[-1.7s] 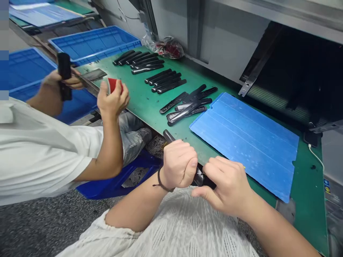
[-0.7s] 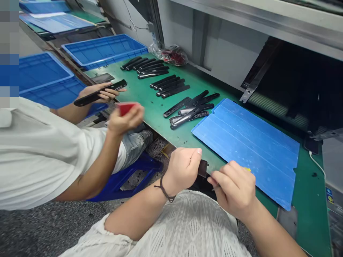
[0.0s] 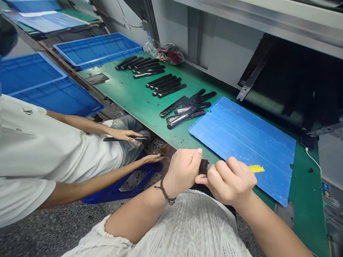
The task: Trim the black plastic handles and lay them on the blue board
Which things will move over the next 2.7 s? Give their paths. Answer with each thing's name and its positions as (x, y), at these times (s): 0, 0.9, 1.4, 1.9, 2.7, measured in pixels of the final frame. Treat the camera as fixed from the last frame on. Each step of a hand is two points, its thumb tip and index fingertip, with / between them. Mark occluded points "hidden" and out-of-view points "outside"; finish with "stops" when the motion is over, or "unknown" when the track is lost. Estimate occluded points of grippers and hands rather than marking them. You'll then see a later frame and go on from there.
yellow utility knife: (252, 169) (245, 166) (242, 165) (248, 170) (257, 150)
left hand: (200, 148)/(193, 168) (197, 154)/(196, 170) (195, 154)/(191, 167) (200, 152)/(193, 169) (208, 163)/(197, 177)
right hand: (196, 174)/(213, 175) (201, 176)/(213, 180) (194, 178)/(212, 176) (201, 173)/(215, 177) (206, 171)/(224, 167)

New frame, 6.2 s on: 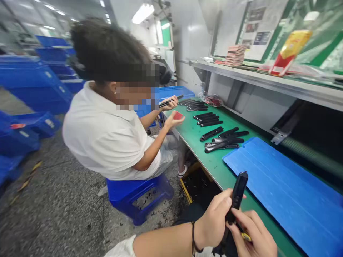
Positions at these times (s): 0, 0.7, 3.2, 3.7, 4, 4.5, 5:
yellow utility knife: (245, 236) (220, 225) hidden (226, 208) (274, 202) (275, 218) (257, 231)
black plastic handle: (235, 203) (191, 205) (204, 213) (199, 218) (207, 233) (213, 231) (214, 214)
left hand: (227, 191)/(241, 195) (186, 176)/(192, 174) (206, 166)/(212, 173) (209, 184)/(216, 183) (226, 204)/(226, 222) (227, 196)/(235, 204) (225, 180)/(228, 190)
right hand: (229, 226)/(228, 214) (209, 216)/(212, 200) unknown

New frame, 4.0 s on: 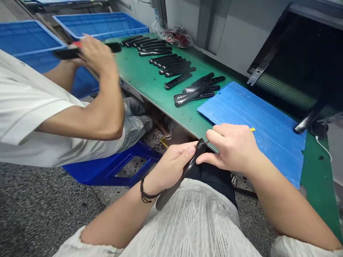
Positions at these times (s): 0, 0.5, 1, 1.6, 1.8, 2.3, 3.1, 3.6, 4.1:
yellow utility knife: (251, 130) (250, 144) (232, 159) (224, 166) (225, 169) (199, 176) (236, 167) (241, 166) (225, 161)
black plastic handle: (182, 175) (190, 172) (192, 156) (188, 142) (184, 140) (178, 145) (191, 177) (192, 170) (192, 175)
left hand: (200, 145)/(203, 161) (201, 137)/(212, 144) (197, 122)/(203, 133) (182, 107)/(193, 116) (174, 108)/(185, 114) (165, 119)/(173, 121) (196, 161)/(190, 172) (192, 152)/(192, 167) (198, 154)/(196, 170)
right hand: (195, 159)/(214, 144) (197, 153)/(213, 151) (180, 180)/(201, 169) (177, 189)/(198, 182) (181, 182)/(199, 185) (188, 174)/(189, 173) (187, 194)/(204, 182) (191, 184)/(206, 177) (211, 169)/(217, 162)

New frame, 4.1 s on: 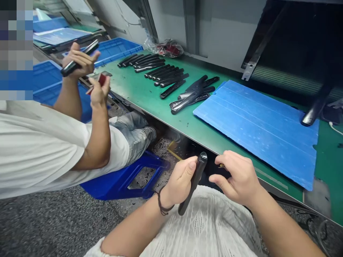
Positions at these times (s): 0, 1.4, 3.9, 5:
yellow utility knife: (221, 166) (239, 176) hidden (209, 166)
black plastic handle: (193, 183) (199, 171) (173, 79) (173, 79)
black plastic handle: (316, 107) (316, 107) hidden (190, 145)
left hand: (194, 161)/(195, 177) (194, 140)/(196, 158) unknown
right hand: (208, 176)/(215, 167) (194, 191)/(209, 186) unknown

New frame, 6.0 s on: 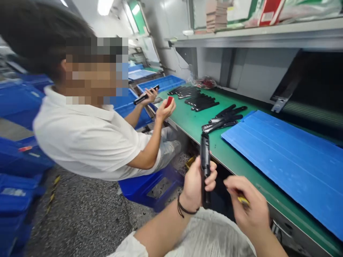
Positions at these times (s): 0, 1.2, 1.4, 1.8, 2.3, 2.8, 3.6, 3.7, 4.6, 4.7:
yellow utility knife: (243, 200) (291, 175) (283, 181) (281, 190) (271, 204) (268, 204) (239, 212) (242, 219) (267, 200) (270, 200)
black plastic handle: (206, 170) (226, 183) (228, 177) (230, 173) (227, 162) (218, 161) (213, 169) (215, 180) (221, 207) (221, 205)
left hand: (203, 154)/(212, 155) (226, 175)/(227, 160) (228, 168)/(230, 155) (231, 162)/(231, 151) (229, 152)/(228, 140) (218, 150)/(218, 142) (204, 153)/(200, 148) (204, 165)/(198, 150) (223, 191)/(217, 202) (221, 189)/(216, 201)
right hand: (229, 191)/(227, 187) (230, 173)/(247, 175) (225, 182)/(241, 183) (221, 192)/(235, 187) (212, 217)/(231, 207) (213, 200)/(229, 207) (220, 199)/(220, 199) (223, 207)/(224, 206) (215, 225)/(235, 220) (215, 224)/(237, 220)

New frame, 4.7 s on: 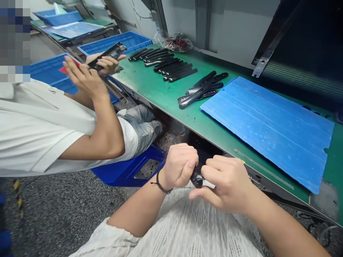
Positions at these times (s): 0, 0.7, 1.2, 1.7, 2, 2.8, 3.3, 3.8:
yellow utility knife: (243, 162) (218, 163) (222, 152) (264, 156) (253, 160) (238, 170) (235, 172) (201, 157)
black plastic handle: (196, 176) (204, 179) (205, 182) (207, 181) (204, 177) (191, 160) (185, 150) (167, 137)
left hand: (195, 161)/(193, 172) (205, 155)/(206, 169) (204, 159)/(217, 164) (205, 156)/(216, 168) (204, 149)/(216, 156) (192, 129)/(207, 130) (180, 114)/(198, 122) (155, 108)/(170, 114)
right hand: (188, 195)/(212, 185) (212, 162)/(214, 161) (209, 165)/(225, 162) (209, 164)/(224, 162) (202, 171)/(216, 165) (192, 185)/(208, 182) (185, 193)/(205, 187) (200, 165)/(196, 153)

